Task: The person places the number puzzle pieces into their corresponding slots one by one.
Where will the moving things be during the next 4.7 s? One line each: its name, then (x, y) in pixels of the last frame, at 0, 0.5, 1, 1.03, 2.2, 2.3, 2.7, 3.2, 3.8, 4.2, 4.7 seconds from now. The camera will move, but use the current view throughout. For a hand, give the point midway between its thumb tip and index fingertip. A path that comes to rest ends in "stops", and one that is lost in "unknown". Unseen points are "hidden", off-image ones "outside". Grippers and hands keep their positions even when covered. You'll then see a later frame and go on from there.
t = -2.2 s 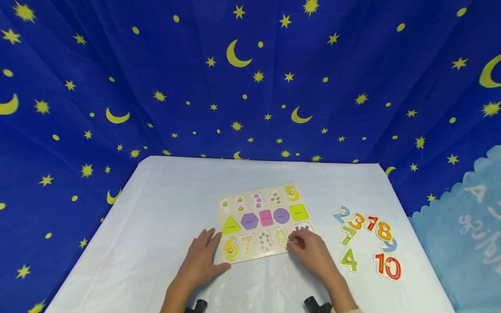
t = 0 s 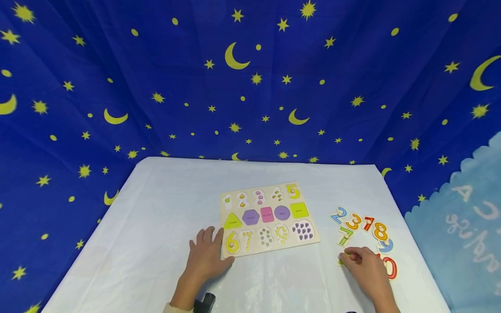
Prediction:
green number 4 puzzle piece: (342, 259) (344, 258) (345, 257) (345, 258) (335, 248) (334, 248) (330, 240) (324, 232) (320, 224) (315, 219) (308, 214)
right hand: (341, 255) (340, 259) (344, 261) (344, 261) (335, 249) (334, 248) (330, 240) (325, 233) (321, 226) (316, 220) (310, 215)

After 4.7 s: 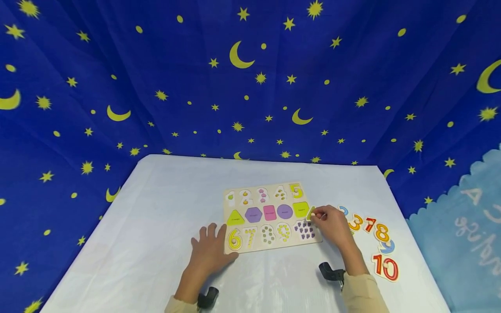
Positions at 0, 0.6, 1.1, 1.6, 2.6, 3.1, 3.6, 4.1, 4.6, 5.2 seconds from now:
green number 4 puzzle piece: (311, 214) (303, 210) (297, 205) (291, 201) (280, 195) stops
right hand: (312, 215) (303, 211) (298, 206) (290, 201) (280, 195) (278, 194) (278, 194) (279, 193) (279, 190) (289, 197)

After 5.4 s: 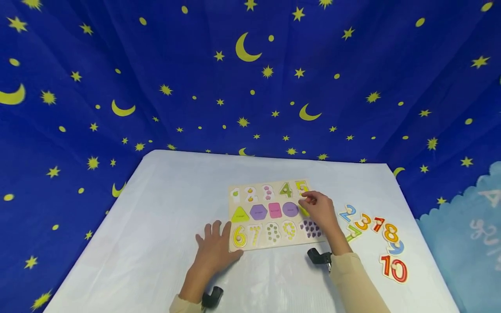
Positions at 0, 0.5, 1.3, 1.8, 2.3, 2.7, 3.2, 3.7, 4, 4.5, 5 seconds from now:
green number 7 puzzle piece: (353, 232) (353, 232) (353, 232) (353, 232) (353, 232) (353, 235) (352, 234) (350, 234) (347, 234) (339, 234) (331, 232)
right hand: (299, 198) (307, 206) (325, 217) (339, 225) (356, 232) (355, 235) (353, 235) (352, 235) (349, 234) (341, 234) (333, 234)

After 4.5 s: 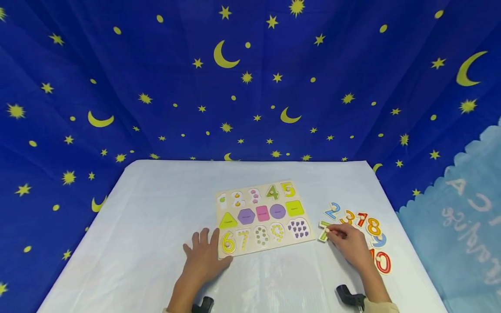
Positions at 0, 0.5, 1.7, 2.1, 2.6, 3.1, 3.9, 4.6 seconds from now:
green number 7 puzzle piece: (325, 231) (318, 230) (298, 230) (292, 231) (281, 233) (273, 235) (263, 236) (254, 237)
right hand: (327, 232) (319, 232) (299, 232) (293, 232) (282, 234) (274, 236) (264, 237) (254, 237)

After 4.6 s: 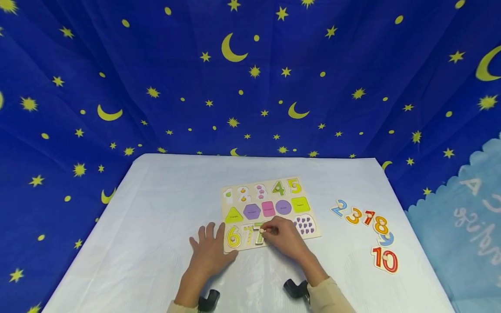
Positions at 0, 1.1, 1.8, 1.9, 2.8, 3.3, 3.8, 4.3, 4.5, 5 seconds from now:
green number 7 puzzle piece: (259, 232) (249, 234) stops
right hand: (260, 232) (250, 232) (250, 233) (252, 233) (277, 233) (298, 233) (316, 236) (336, 236) (341, 237) (348, 243)

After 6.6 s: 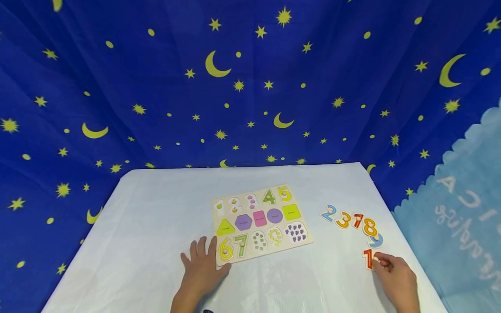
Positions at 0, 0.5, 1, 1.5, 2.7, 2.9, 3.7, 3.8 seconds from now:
red number 10 puzzle piece: (374, 260) (372, 259) (363, 255) (356, 252) (340, 242) (335, 240) (320, 230) (317, 230)
right hand: (375, 259) (374, 258) (366, 254) (358, 250) (340, 241) (335, 240) (319, 231) (316, 230)

